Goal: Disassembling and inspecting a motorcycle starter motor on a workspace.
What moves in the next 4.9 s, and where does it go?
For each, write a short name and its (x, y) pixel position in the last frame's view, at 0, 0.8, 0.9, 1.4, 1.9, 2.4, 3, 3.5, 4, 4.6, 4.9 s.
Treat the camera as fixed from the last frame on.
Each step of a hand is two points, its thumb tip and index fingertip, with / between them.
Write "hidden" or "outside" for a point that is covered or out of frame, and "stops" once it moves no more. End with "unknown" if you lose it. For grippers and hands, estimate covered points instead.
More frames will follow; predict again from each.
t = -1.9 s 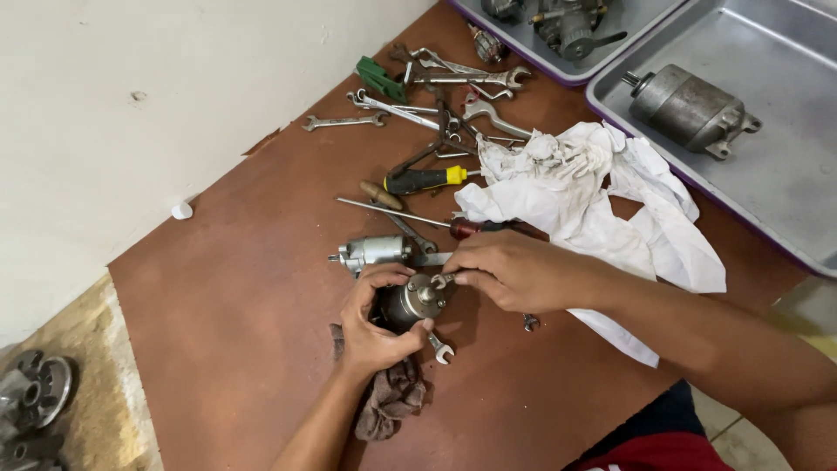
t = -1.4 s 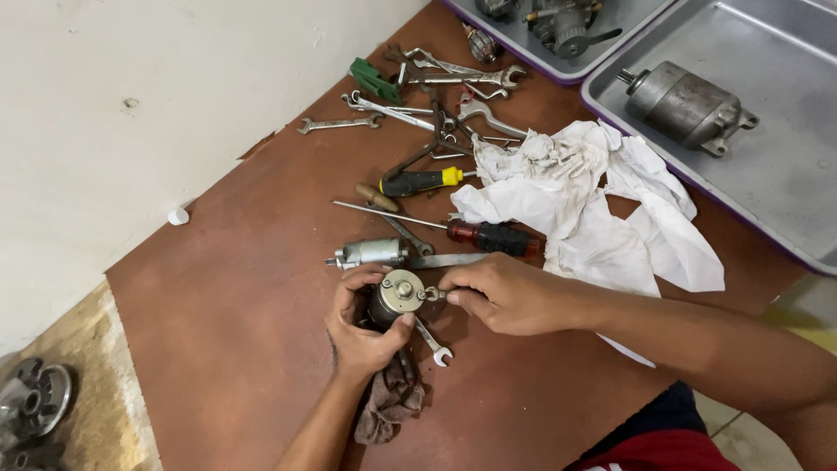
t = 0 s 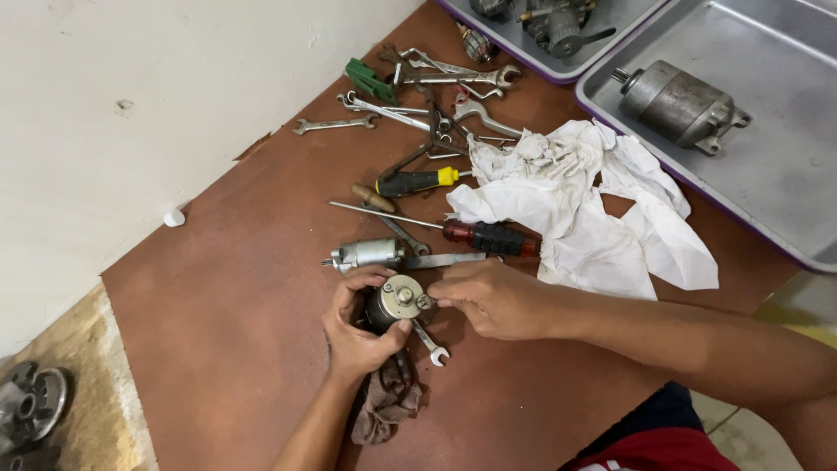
brass-toned starter motor with dark base: (395, 301) (395, 302) (395, 303) (390, 299) (386, 300) (393, 303) (401, 310) (408, 310) (418, 315) (407, 297) (407, 293)
small silver open-end wrench: (432, 302) (430, 304) (430, 306) (427, 298) (458, 241) (445, 256) (434, 262) (429, 264) (429, 262) (435, 261) (444, 262)
left hand: (407, 318)/(382, 280) (404, 321)/(385, 282) (404, 322)/(385, 282) (400, 314)/(377, 279) (398, 311)/(372, 278) (409, 314)/(380, 279) (422, 322)/(398, 289) (427, 323)/(405, 289) (441, 332)/(419, 298) (429, 309)/(398, 277) (429, 304)/(399, 271)
right hand: (456, 298)/(432, 295) (468, 299)/(432, 295) (469, 301)/(432, 297) (439, 304)/(429, 295) (457, 254)/(453, 236) (455, 267)/(445, 250) (456, 276)/(448, 260) (466, 278)/(444, 253) (465, 269)/(448, 251) (451, 280)/(445, 261) (446, 272)/(440, 256)

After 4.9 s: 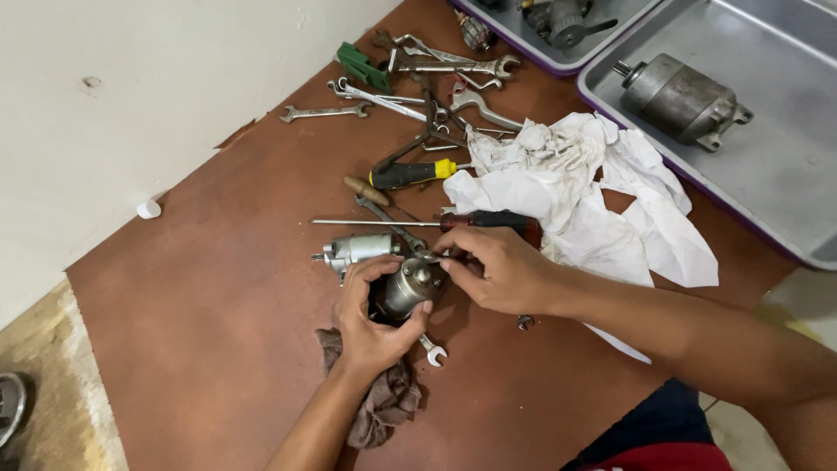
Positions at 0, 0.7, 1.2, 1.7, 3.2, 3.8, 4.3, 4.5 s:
brass-toned starter motor with dark base: (407, 289) (419, 295) (421, 302) (414, 303) (465, 27) (458, 38) stops
small silver open-end wrench: (442, 258) (436, 256) hidden hidden (457, 246) (457, 246) (443, 251) (434, 226)
left hand: (426, 300)/(397, 266) (433, 306)/(414, 270) (436, 316)/(412, 277) (407, 340)/(374, 286) (308, 263)/(289, 236) (308, 260)/(291, 232) (318, 255)/(298, 227) (326, 253)/(305, 225)
right hand: (445, 268)/(438, 251) (455, 264)/(437, 238) (454, 311)/(429, 268) (440, 322)/(417, 275) (471, 57)/(485, 11) (431, 164)/(429, 150) (461, 259)/(461, 250) (458, 240)/(433, 221)

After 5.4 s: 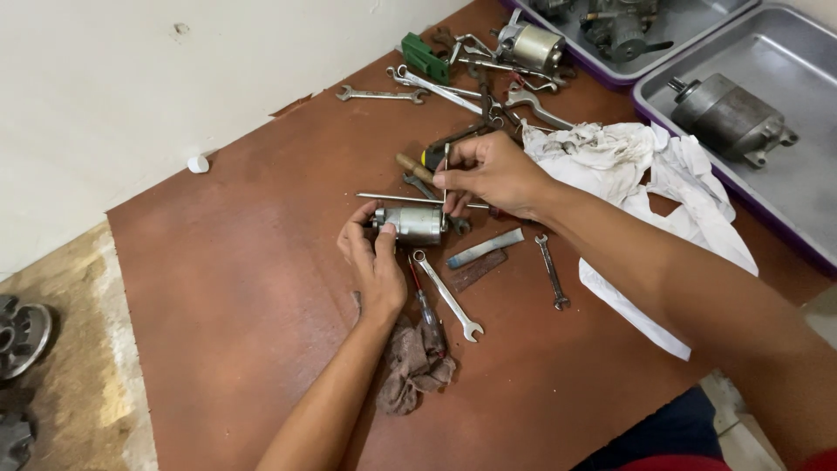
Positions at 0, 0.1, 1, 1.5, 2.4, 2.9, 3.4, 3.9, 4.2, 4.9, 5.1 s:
small silver open-end wrench: (446, 178) (442, 179) (440, 190) (444, 196) (455, 262) (454, 258) (461, 258) (466, 260) (462, 259) (462, 249) (481, 195)
left hand: (387, 229)/(375, 208) (389, 228)/(375, 208) (429, 236)/(386, 205) (432, 239)/(389, 222) (423, 226)/(386, 225) (423, 225)/(384, 220) stops
right hand: (438, 177)/(439, 180) (435, 179)/(437, 182) (433, 193)/(434, 178) (437, 204)/(440, 190) (472, 297)/(458, 273) (462, 285)/(458, 253) (476, 265)/(454, 257) (476, 271)/(455, 256) (475, 275)/(457, 262) (471, 271)/(459, 255) (473, 201)/(470, 210)

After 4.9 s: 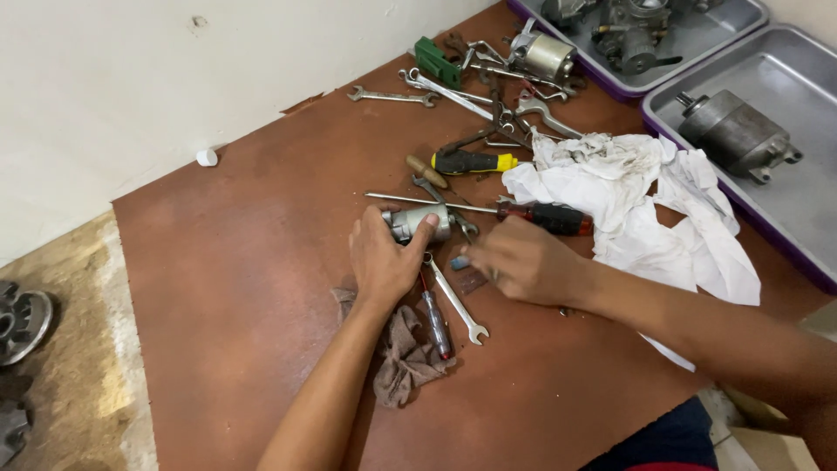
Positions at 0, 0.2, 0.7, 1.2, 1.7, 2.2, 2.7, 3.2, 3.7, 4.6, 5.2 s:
small silver open-end wrench: (472, 246) (493, 194) (456, 185) (448, 186) (453, 195) (470, 247) (467, 253) (464, 181) (455, 199) (507, 215) (454, 195)
right hand: (480, 268)/(468, 252) (484, 199)/(480, 209) (447, 175)/(451, 191) (437, 173)/(442, 190) (444, 202)/(450, 208) (471, 266)/(465, 254) (481, 275)/(466, 260) (458, 169)/(460, 189) (444, 206)/(450, 216) (484, 219)/(485, 236) (443, 196)/(450, 212)

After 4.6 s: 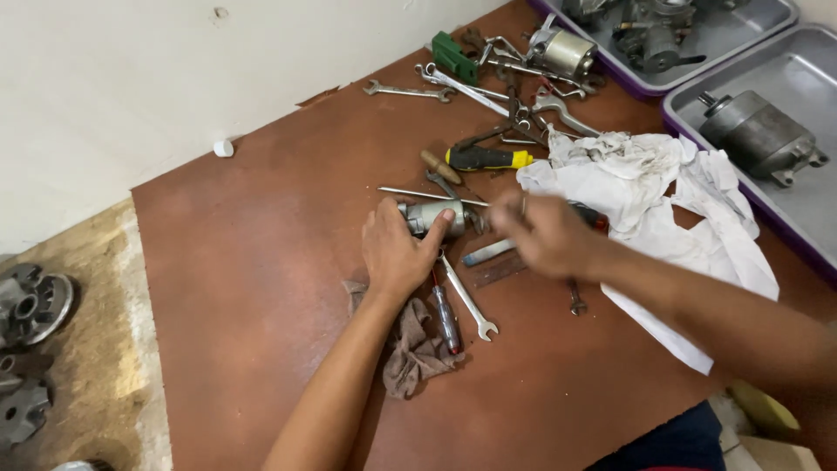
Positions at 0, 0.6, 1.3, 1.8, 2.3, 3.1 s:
small silver open-end wrench: (522, 209) (468, 189) (488, 197) (479, 214) (478, 226) (481, 225)
right hand: (498, 213)/(499, 231) (458, 190)/(464, 206) (484, 200)/(485, 203) (472, 230)/(480, 224) (476, 233)/(479, 223) (482, 235)/(476, 219)

